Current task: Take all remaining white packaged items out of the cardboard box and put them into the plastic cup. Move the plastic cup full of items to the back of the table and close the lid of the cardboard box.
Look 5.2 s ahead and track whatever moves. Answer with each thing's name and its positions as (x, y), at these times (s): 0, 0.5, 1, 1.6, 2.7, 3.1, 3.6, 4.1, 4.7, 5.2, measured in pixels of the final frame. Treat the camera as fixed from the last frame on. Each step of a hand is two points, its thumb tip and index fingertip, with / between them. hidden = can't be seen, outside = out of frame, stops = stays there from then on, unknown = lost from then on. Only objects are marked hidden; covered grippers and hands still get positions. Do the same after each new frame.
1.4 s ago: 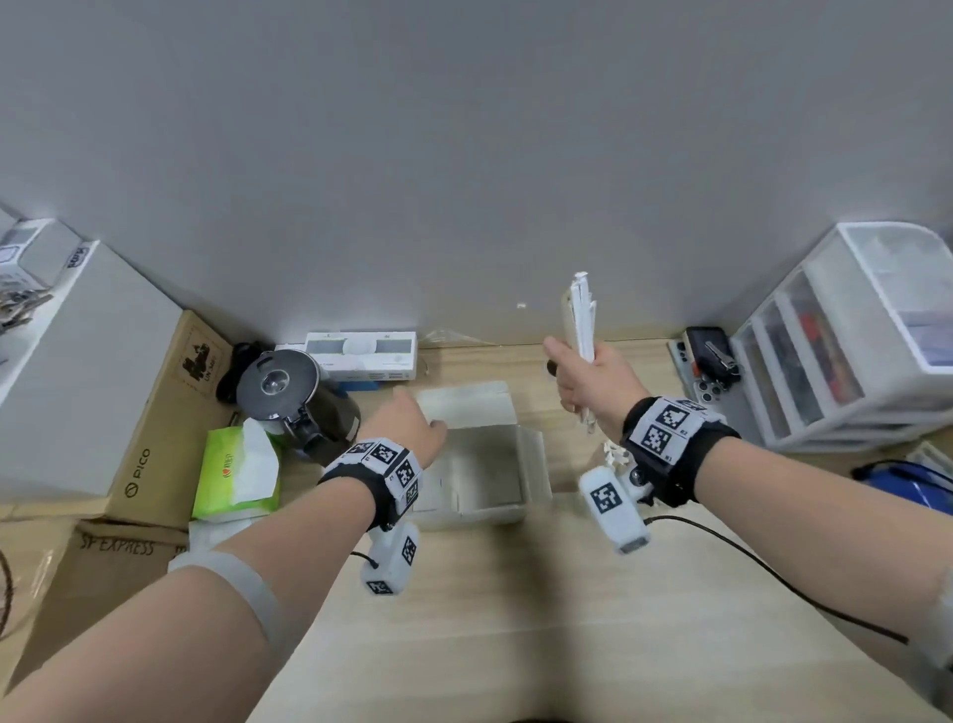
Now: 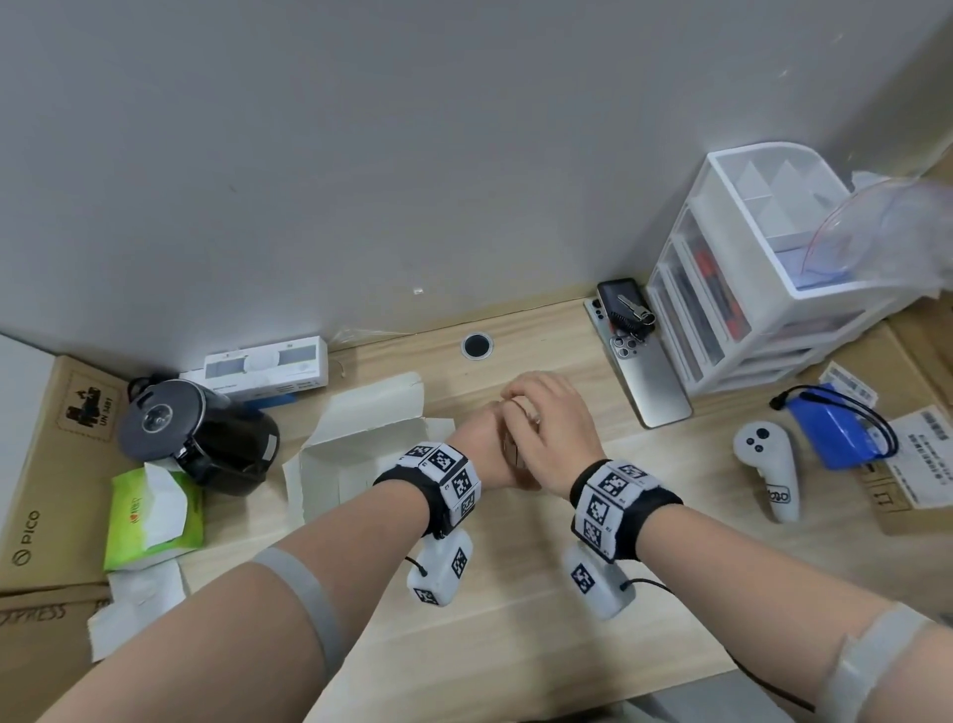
bundle of white wrapped sticks: hidden (512, 429) (528, 354) (519, 300) stops
clear plastic cup: hidden hidden (527, 377) (519, 324) (522, 332) stops
white cardboard box: (362, 459) (362, 459) (362, 459) (362, 459) (372, 478) (372, 470) (383, 459) (385, 453) (373, 477) (382, 473)
left hand: (550, 470)/(545, 442) (523, 472)/(519, 432) (531, 382)/(516, 340) (531, 323)/(497, 285) (312, 475)/(298, 492) (321, 448)/(319, 471) (324, 465)/(310, 431) (315, 434)/(323, 422) (330, 461)/(326, 429) (350, 511)/(342, 459)
right hand: (509, 404)/(504, 400) (504, 440)/(516, 396) (537, 384)/(536, 327) (534, 323)/(546, 261) (424, 459)/(448, 442) (422, 422)/(432, 434) (422, 416)/(447, 381) (447, 415)/(429, 396) (391, 449)/(400, 418) (418, 497)/(415, 445)

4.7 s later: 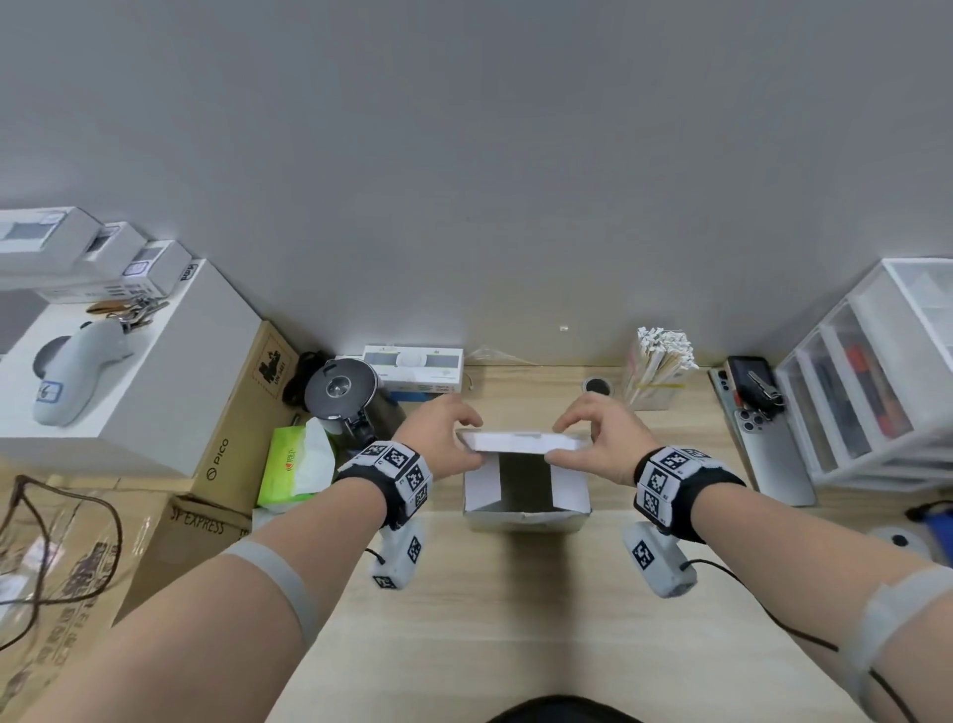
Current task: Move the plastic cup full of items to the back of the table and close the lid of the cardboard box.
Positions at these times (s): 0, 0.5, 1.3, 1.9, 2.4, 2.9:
white cardboard box: (526, 479) (526, 479) (524, 460) (526, 446) (533, 364) (537, 363)
left hand: (484, 456)/(481, 428) (487, 506)/(482, 459) (482, 490)/(479, 448) (486, 478)/(481, 443) (495, 399)/(490, 378) (499, 399)/(486, 371)
right hand: (546, 458)/(555, 434) (554, 509)/(553, 463) (569, 485)/(564, 440) (569, 482)/(574, 447) (575, 409)/(582, 382) (586, 415)/(597, 386)

